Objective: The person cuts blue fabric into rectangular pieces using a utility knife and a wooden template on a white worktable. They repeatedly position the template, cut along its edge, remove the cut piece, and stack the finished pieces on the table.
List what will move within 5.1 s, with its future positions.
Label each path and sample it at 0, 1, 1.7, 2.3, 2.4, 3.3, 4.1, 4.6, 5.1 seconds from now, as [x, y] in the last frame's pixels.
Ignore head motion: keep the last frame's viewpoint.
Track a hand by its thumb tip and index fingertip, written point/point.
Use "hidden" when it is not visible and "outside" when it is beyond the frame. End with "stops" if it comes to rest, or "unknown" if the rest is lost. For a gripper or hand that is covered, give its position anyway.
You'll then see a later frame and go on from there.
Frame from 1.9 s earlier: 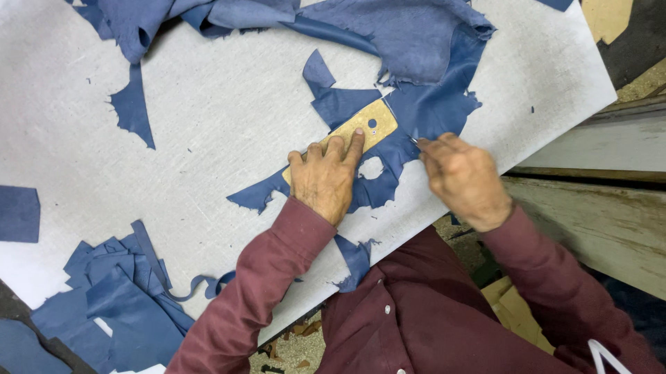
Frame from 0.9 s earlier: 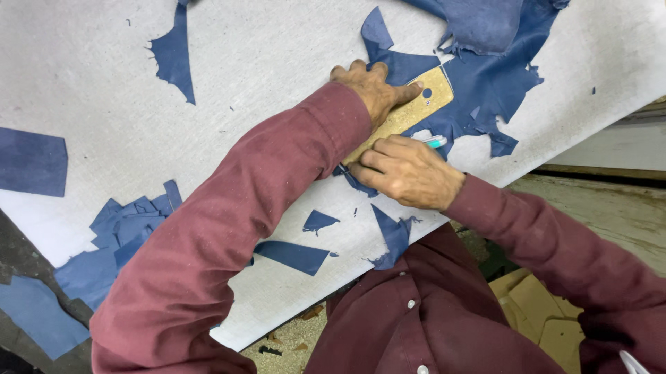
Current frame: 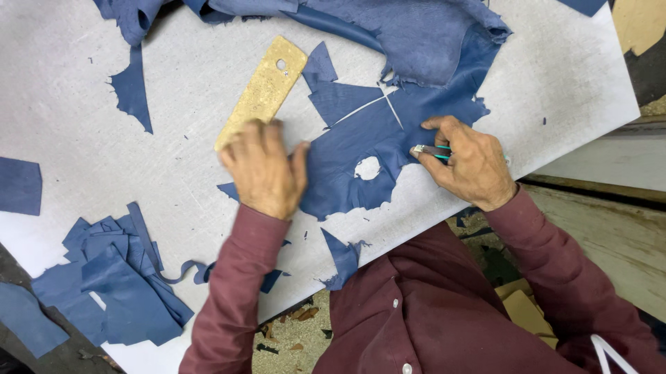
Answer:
wooden template with a hole: [261, 93] [257, 106] stops
teal utility knife: [437, 152] [410, 132] [412, 130] [538, 54] [434, 123] [388, 236] [467, 29] [441, 116] [529, 128]
large ragged blue fabric sheet: [432, 88] [432, 88] [432, 88] [432, 88] [432, 88] [432, 88] [421, 108] [379, 148] [515, 179]
rectangular blue fabric piece: [352, 138] [350, 137] [366, 123] [357, 120] [322, 135] [100, 282] stops
left hand: [306, 144]/[276, 119] [321, 142]/[306, 136] [349, 117]/[362, 109] [339, 115]/[352, 102] [306, 137]/[314, 122] [278, 277]/[242, 250] [287, 241]/[295, 235] [257, 245]/[227, 231] [283, 248]/[285, 234]
right hand: [419, 150]/[431, 123] [416, 140]/[412, 130] [426, 133]/[416, 127] [457, 97]/[440, 87] [446, 138]/[443, 116] [372, 228]/[374, 205] [456, 28]/[462, 23] [421, 123]/[443, 97] [503, 154]/[511, 164]

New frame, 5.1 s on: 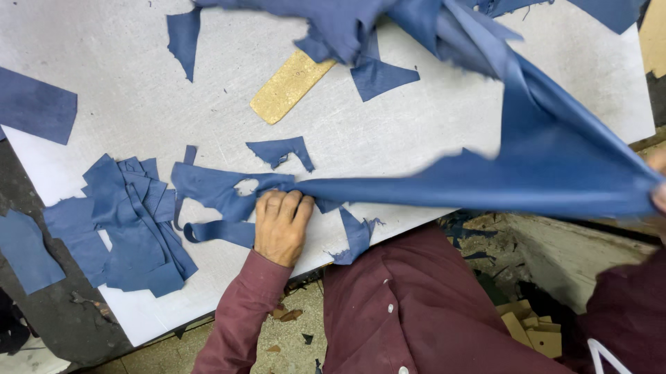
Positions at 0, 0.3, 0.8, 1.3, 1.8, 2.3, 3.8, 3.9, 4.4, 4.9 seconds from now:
teal utility knife: [557, 120] [608, 132] [613, 72] [545, 110] [525, 85] hidden [582, 104] [585, 101] [533, 132] [590, 70]
large ragged blue fabric sheet: [541, 156] [510, 200] [357, 44] [428, 134] [424, 145] [439, 127] [403, 139] [410, 137] [456, 120] [479, 124]
left hand: [302, 211]/[307, 196] [273, 201]/[289, 199] [137, 101]/[146, 93] [376, 207]/[350, 160] [405, 207]/[369, 149] [431, 207]/[401, 142] [513, 205]/[502, 114] [528, 199]/[520, 108] [467, 139]/[474, 92] [495, 160]/[501, 95]
right hand: [530, 138]/[537, 149] [500, 84]/[511, 90] [562, 13]/[584, 17] [516, 98]/[535, 88] [485, 95]/[498, 83] outside [544, 94]/[567, 74] [543, 93]/[567, 69] [503, 127]/[513, 130] [555, 61]/[581, 49]

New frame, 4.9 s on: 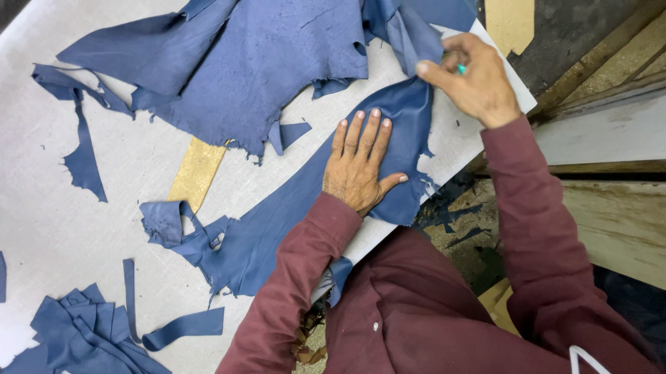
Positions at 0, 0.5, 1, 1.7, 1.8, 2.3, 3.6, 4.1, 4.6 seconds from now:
teal utility knife: [459, 68] [446, 32] [365, 62] [437, 76] [427, 70] [448, 52] [419, 199] [375, 149] [358, 62]
large ragged blue fabric sheet: [395, 135] [320, 171] [305, 182] [390, 149] [391, 152] [387, 189] [336, 171] [303, 191] [330, 149]
left hand: [407, 178]/[387, 120] [412, 182]/[390, 116] [418, 155]/[378, 96] [386, 88]/[372, 49] [393, 94]/[369, 49] [427, 143]/[406, 79] [201, 272]/[191, 274] [274, 226]/[260, 207] [338, 184]/[309, 147]
right hand: [424, 70]/[445, 50] [412, 34]/[430, 39] [381, 32]/outside [413, 70]/[428, 77] [405, 64]/[420, 59] [415, 64]/[423, 47] [386, 200]/[398, 201] [357, 133]/[358, 117] [332, 79]/[356, 62]

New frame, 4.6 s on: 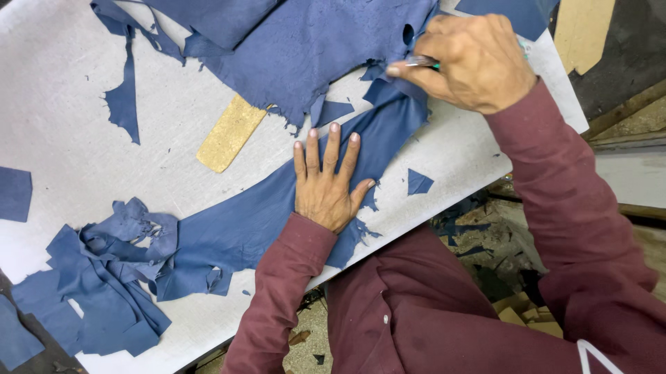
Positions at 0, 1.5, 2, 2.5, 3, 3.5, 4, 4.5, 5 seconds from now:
wooden template with a hole: [233, 130] [233, 130] [233, 130] [233, 130] [233, 130] [233, 130] [233, 130] [215, 140] [269, 205]
teal utility knife: [428, 63] [429, 112] [501, 78] [374, 197] [323, 236] [320, 295] [321, 266] [349, 245] [346, 195]
large ragged blue fabric sheet: [369, 145] [334, 187] [379, 156] [365, 153] [318, 175] [316, 170] stops
left hand: [371, 182]/[353, 138] [311, 243]/[253, 216] [345, 218]/[283, 183] [246, 227]/[203, 202] [202, 269]/[194, 259] [200, 288]/[194, 286] [208, 254]/[198, 246] [218, 182]/[179, 148] [249, 246]/[227, 227]
right hand: [397, 75]/[425, 63] [406, 103]/[425, 103] [467, 96]/[475, 79] [315, 207]/[286, 193] [276, 271]/[249, 262] [291, 295]/[285, 294] [303, 272]/[304, 261] [331, 248]/[328, 238] [330, 197]/[323, 176]

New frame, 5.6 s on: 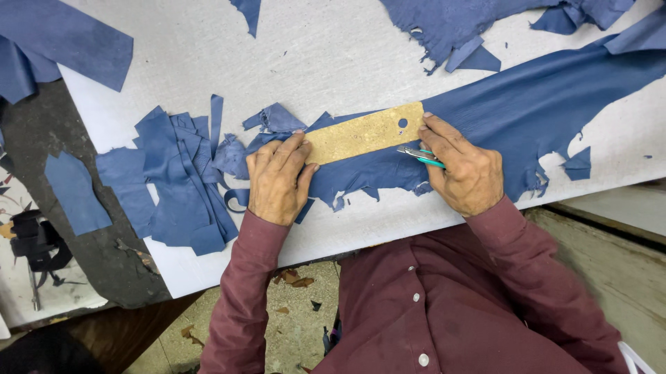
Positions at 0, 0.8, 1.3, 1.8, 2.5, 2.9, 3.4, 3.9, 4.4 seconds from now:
wooden template with a hole: [362, 133] [367, 139] [324, 154] [370, 136] [371, 143] [374, 135] [401, 128] [403, 133] [420, 125]
teal utility knife: [429, 159] [468, 128] [318, 133] [475, 88] [438, 118] [442, 136] [397, 183] [339, 165] [397, 157]
left hand: [314, 167]/[307, 145] [345, 179]/[335, 149] [425, 217]/[375, 155] [432, 211]/[384, 147] [437, 214]/[392, 140] [427, 214]/[392, 133] [388, 116]/[421, 113] [391, 120]/[433, 112] [385, 139]/[437, 111]
right hand: [428, 149]/[421, 130] [461, 135]/[463, 116] [329, 142]/[308, 128] [465, 97]/[448, 83] [443, 134]/[447, 112] [445, 156]/[446, 135] [390, 179]/[394, 162] [343, 190]/[340, 166] [369, 177]/[355, 162]

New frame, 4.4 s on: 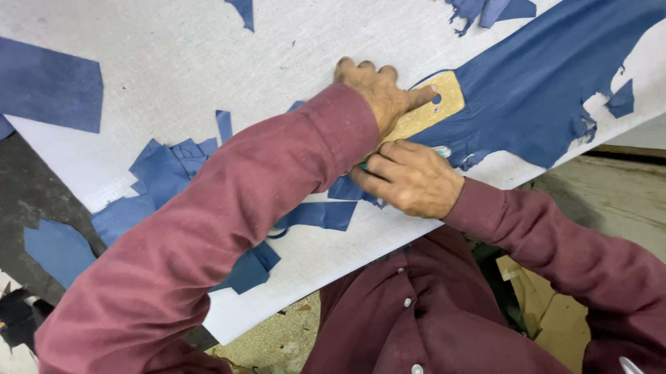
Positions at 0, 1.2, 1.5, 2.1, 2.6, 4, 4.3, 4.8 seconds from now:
wooden template with a hole: [416, 114] [312, 44] [312, 63] stops
teal utility knife: [401, 158] [480, 152] [426, 171] [420, 124] [499, 57] [342, 134] [408, 129] [386, 264]
rectangular blue fabric piece: hidden [382, 123] [388, 117] [378, 122] [434, 70] [388, 67] [375, 71] [340, 276]
left hand: [381, 137]/[431, 94] [324, 105]/[323, 74] [360, 139]/[339, 126] [358, 157]/[357, 129] [350, 156]/[340, 155] [336, 142]/[330, 148] [332, 143]/[325, 147] [327, 305]/[301, 267]
right hand: [375, 185]/[355, 172] [467, 153]/[469, 135] [411, 174]/[416, 147] [397, 102]/[406, 119] [454, 35]/[462, 52] [357, 171]/[352, 144] [394, 141]/[407, 114] [372, 271]/[363, 256]

